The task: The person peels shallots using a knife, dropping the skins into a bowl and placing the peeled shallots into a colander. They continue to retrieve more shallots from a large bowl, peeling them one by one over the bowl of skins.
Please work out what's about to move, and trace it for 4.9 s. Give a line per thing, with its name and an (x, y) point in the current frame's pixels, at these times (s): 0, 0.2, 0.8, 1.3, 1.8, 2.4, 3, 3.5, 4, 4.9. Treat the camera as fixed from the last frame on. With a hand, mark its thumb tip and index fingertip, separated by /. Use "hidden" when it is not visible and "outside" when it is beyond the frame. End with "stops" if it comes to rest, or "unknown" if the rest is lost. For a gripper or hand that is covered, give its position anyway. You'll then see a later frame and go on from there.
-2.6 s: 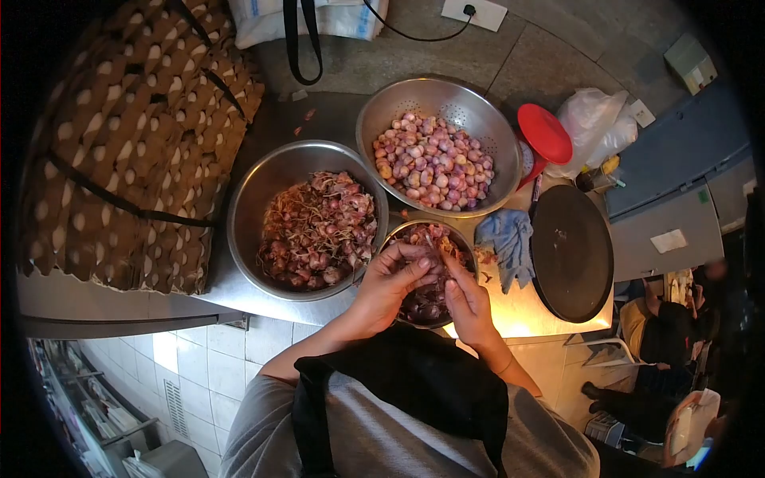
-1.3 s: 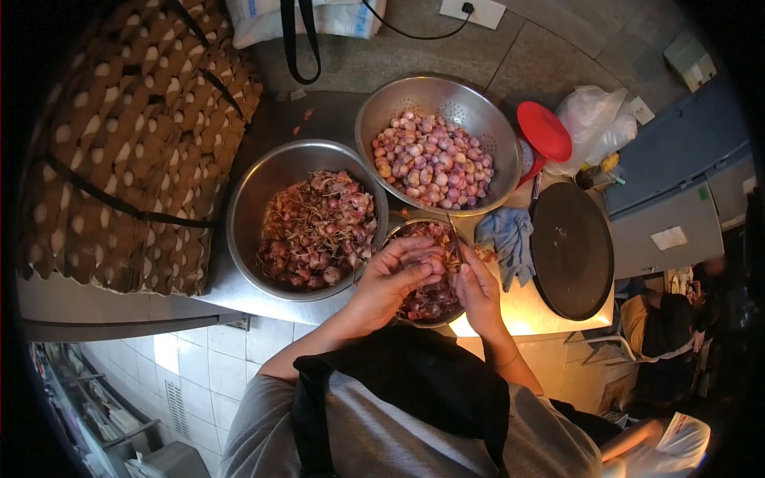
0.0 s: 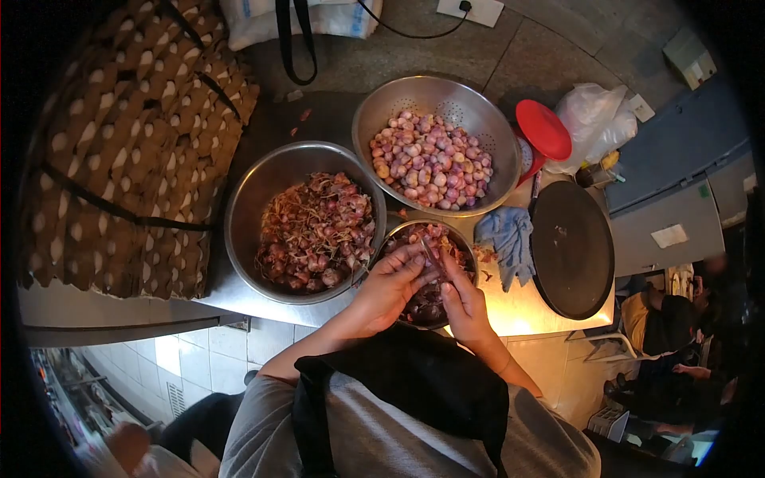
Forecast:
small kitchen knife: (435, 263) (445, 261) (459, 241) (455, 246) (454, 256) (429, 271) (446, 262) (451, 248) (448, 264) (449, 251)
small purple shallot: hidden hidden hidden hidden (360, 222) (414, 256) (435, 265) (435, 265) (425, 257) (438, 269)
left hand: (419, 258)/(430, 245) (419, 261)/(430, 248) (412, 182)/(412, 143) (299, 217)/(304, 212) (369, 234)/(358, 211) (414, 256)/(415, 239) (431, 273)/(428, 259) (431, 268)/(428, 246) (421, 261)/(422, 246) (437, 275)/(432, 247)
right hand: (446, 284)/(446, 252) (450, 280)/(448, 254) (461, 273)/(459, 249) (457, 276)/(456, 251) (456, 284)/(450, 252) (441, 297)/(442, 265) (449, 277)/(446, 260) (461, 270)/(456, 257) (457, 298)/(449, 269) (459, 274)/(453, 265)

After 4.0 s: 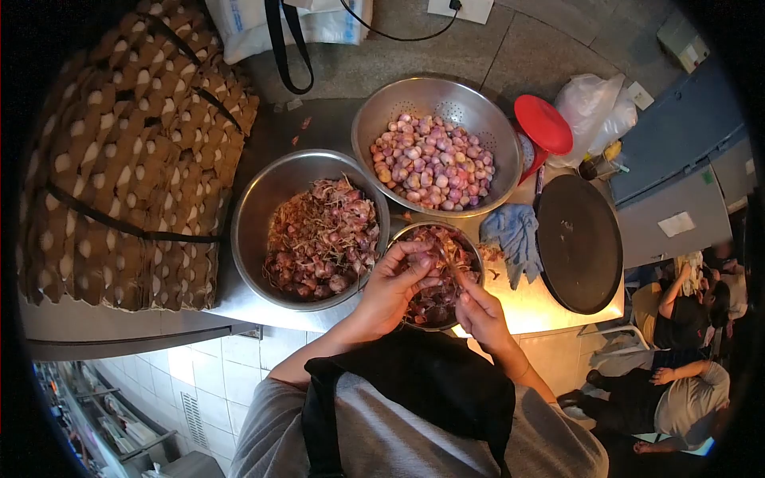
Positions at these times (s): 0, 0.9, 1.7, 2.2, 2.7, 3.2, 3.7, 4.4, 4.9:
small kitchen knife: (452, 265) (452, 252) (455, 262) (446, 271) (446, 271) (446, 267) (455, 266) (452, 260) (477, 251)
small purple shallot: (428, 259) (442, 271) (432, 265) (430, 264) (434, 267) (433, 264) (431, 264) (434, 266) hidden
left hand: (424, 264)/(425, 249) (441, 276)/(435, 249) (427, 264)/(430, 256) (428, 265)/(425, 251) (436, 274)/(424, 252) (434, 274)/(419, 249) (429, 267)/(420, 249) (424, 267)/(419, 251) (404, 267)/(413, 258)
right hand: (462, 299)/(453, 270) (462, 275)/(457, 266) (468, 288)/(459, 256) (456, 298)/(448, 265) (457, 296)/(451, 266) (454, 294)/(449, 268) (462, 288)/(453, 259) (461, 282)/(452, 260) (485, 278)/(479, 252)

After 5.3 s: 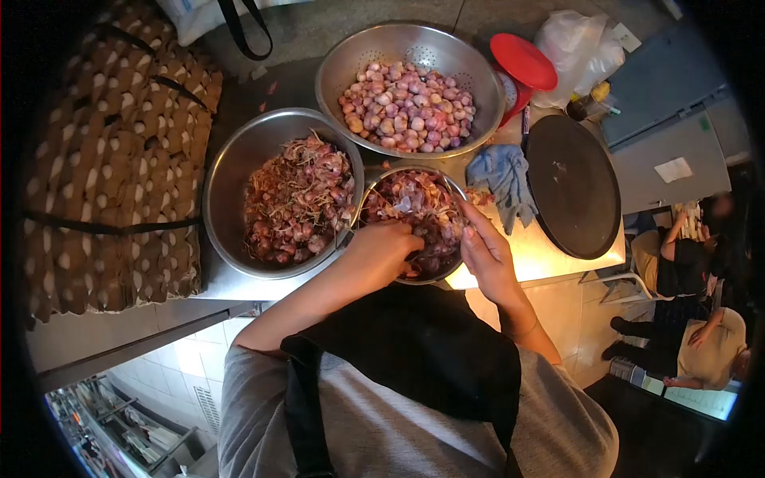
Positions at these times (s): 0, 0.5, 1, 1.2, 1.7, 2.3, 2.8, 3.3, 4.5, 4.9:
small kitchen knife: (459, 200) (480, 233) (448, 225) (452, 212) (448, 221) (476, 198) (474, 205) (460, 217) (466, 203) (453, 215)
small purple shallot: hidden hidden (421, 220) (421, 212) (421, 215) (436, 210) (449, 206) (437, 208) (446, 203) (440, 204)
left hand: (404, 266)/(414, 251) (421, 261)/(428, 233) (428, 227)/(435, 212) (425, 214)/(435, 212) (428, 219)/(429, 210) (445, 246)/(444, 208) (444, 218)/(442, 198) (424, 213)/(426, 199) (435, 213)/(432, 200) (435, 210)/(428, 198)
right hand: (467, 230)/(456, 203) (484, 258)/(476, 228) (466, 252)/(449, 224) (471, 241)/(452, 216) (467, 240)/(443, 219) (496, 208)/(472, 196) (496, 217)/(466, 204) (472, 235)/(450, 201) (477, 223)/(458, 196) (472, 234)/(458, 199)

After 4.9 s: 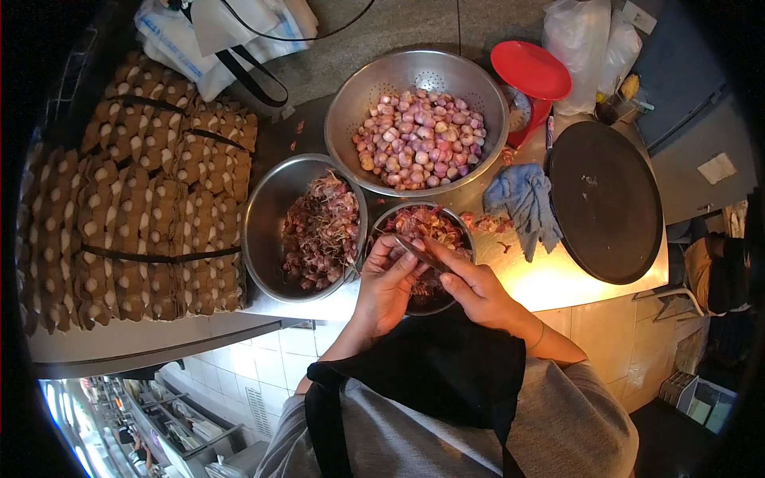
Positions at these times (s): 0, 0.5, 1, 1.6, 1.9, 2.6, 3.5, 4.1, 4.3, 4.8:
small kitchen knife: (426, 258) (430, 245) (434, 246) (427, 255) (432, 249) (425, 253) (420, 259) (424, 256) (420, 260) (433, 239)
right hand: (444, 277)/(431, 243) (452, 265)/(434, 245) (452, 270)/(438, 241) (446, 274)/(433, 246) (449, 269)/(436, 239) (446, 275)/(433, 247) (442, 282)/(429, 245) (443, 278)/(429, 247) (442, 279)/(430, 250) (453, 260)/(441, 233)

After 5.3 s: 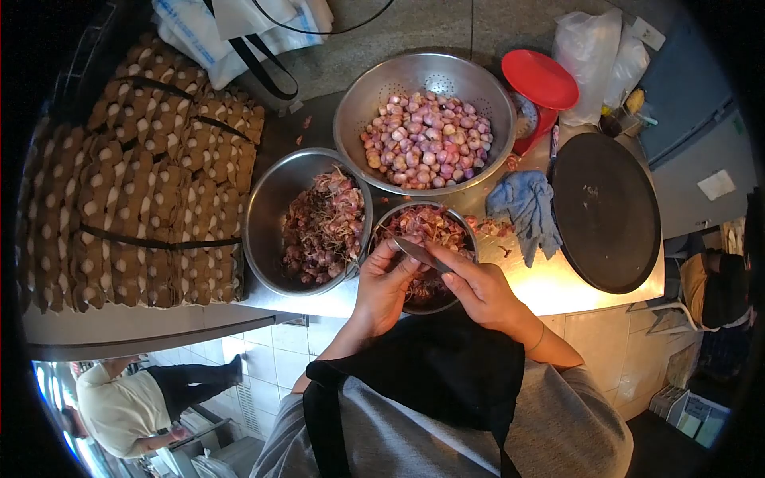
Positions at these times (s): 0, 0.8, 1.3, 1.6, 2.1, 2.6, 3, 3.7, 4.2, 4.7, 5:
small kitchen knife: (423, 256) (443, 237) (444, 236) (443, 245) (444, 247) (446, 243) (422, 252) (435, 241) (446, 232) (427, 254) (421, 250)
small purple shallot: hidden hidden hidden hidden (316, 216) (317, 205) (399, 239) (422, 247) (419, 244) (412, 242) (409, 246)
left hand: (414, 257)/(415, 240) (411, 258)/(411, 243) (359, 179)/(353, 153) (306, 214)/(300, 206) (325, 224)/(321, 215) (318, 208)/(325, 194) (396, 240)/(397, 225) (422, 256)/(417, 236) (414, 249)/(417, 229) (406, 246)/(407, 234) (414, 252)/(411, 241)
right hand: (447, 279)/(436, 244) (462, 256)/(450, 234) (457, 262)/(445, 238) (452, 262)/(439, 243) (452, 260)/(439, 245) (450, 261)/(440, 238) (440, 279)/(430, 247) (451, 262)/(439, 242) (457, 250)/(452, 230) (444, 281)/(432, 247) (438, 279)/(435, 246)

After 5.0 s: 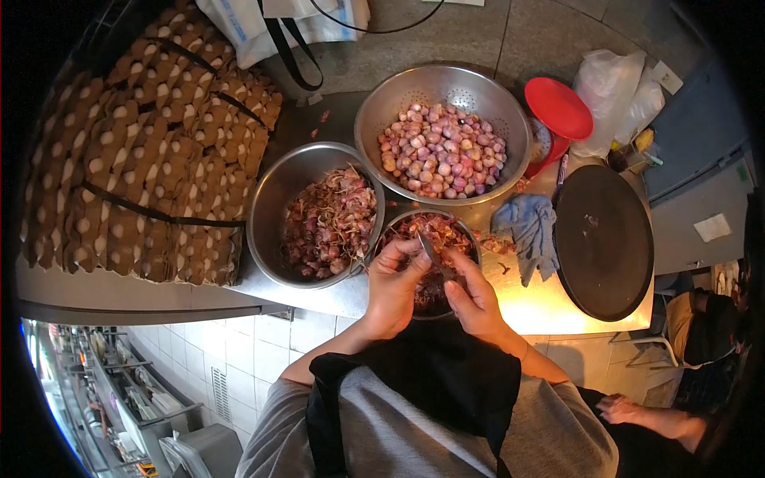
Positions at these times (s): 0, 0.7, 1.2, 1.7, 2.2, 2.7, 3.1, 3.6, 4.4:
small kitchen knife: (433, 256) (460, 241) (461, 243) (442, 251) (439, 251) (435, 253) (450, 250) stops
small purple shallot: (423, 251) (432, 254) (439, 257) (430, 248) stops
right hand: (447, 286)/(446, 254) (466, 262)/(463, 245) (467, 264)/(463, 245) (455, 282)/(445, 250) (453, 275)/(450, 242) (452, 278)/(447, 246) (459, 273)/(447, 250) (461, 268)/(446, 248) (464, 267)/(449, 247)

